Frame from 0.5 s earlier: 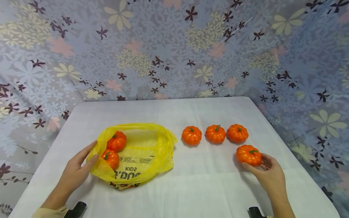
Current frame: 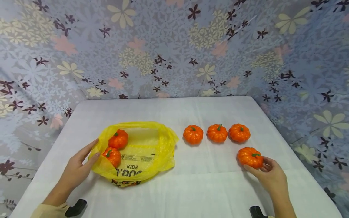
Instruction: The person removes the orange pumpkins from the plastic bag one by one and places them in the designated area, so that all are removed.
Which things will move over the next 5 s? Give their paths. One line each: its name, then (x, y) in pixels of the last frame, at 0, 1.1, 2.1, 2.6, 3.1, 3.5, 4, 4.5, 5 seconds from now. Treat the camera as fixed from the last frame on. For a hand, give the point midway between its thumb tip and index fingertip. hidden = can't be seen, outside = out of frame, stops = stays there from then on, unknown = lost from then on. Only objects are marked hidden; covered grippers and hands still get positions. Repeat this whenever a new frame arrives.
left hand: (105, 144) (105, 147) (106, 146) (104, 146) (105, 146) (106, 146) (105, 147) (105, 150) (103, 151)
right hand: (258, 159) (264, 150) (205, 135) (179, 134) (154, 136) (138, 138) (128, 145) (122, 152) (117, 156)

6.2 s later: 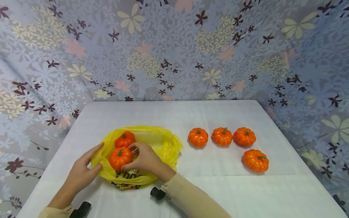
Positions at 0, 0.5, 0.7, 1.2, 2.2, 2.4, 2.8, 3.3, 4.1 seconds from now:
small orange pumpkin: (121, 159) (126, 153) (133, 149) (151, 144) (197, 144) (206, 147) (221, 153) (229, 157) (228, 161)
right hand: (129, 159) (135, 153) (141, 150) (160, 144) (206, 146) (214, 149) (228, 154) (235, 159) (237, 159)

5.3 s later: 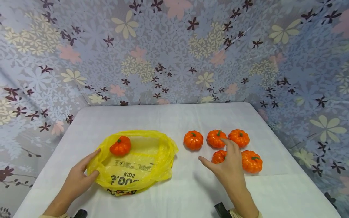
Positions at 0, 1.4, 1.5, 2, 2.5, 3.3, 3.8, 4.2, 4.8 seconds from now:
right hand: (214, 148) (161, 148) (158, 149) (144, 152) (135, 149) (130, 145) (129, 145) (128, 145) (131, 147)

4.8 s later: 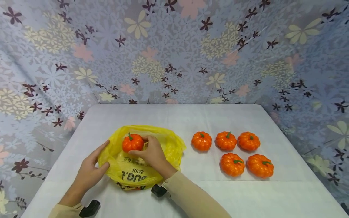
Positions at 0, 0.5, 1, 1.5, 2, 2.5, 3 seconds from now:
small orange pumpkin: (133, 144) (137, 145) (153, 145) (179, 147) (197, 158) (204, 164) (205, 164)
right hand: (139, 145) (145, 145) (161, 146) (186, 150) (204, 161) (210, 168) (212, 168)

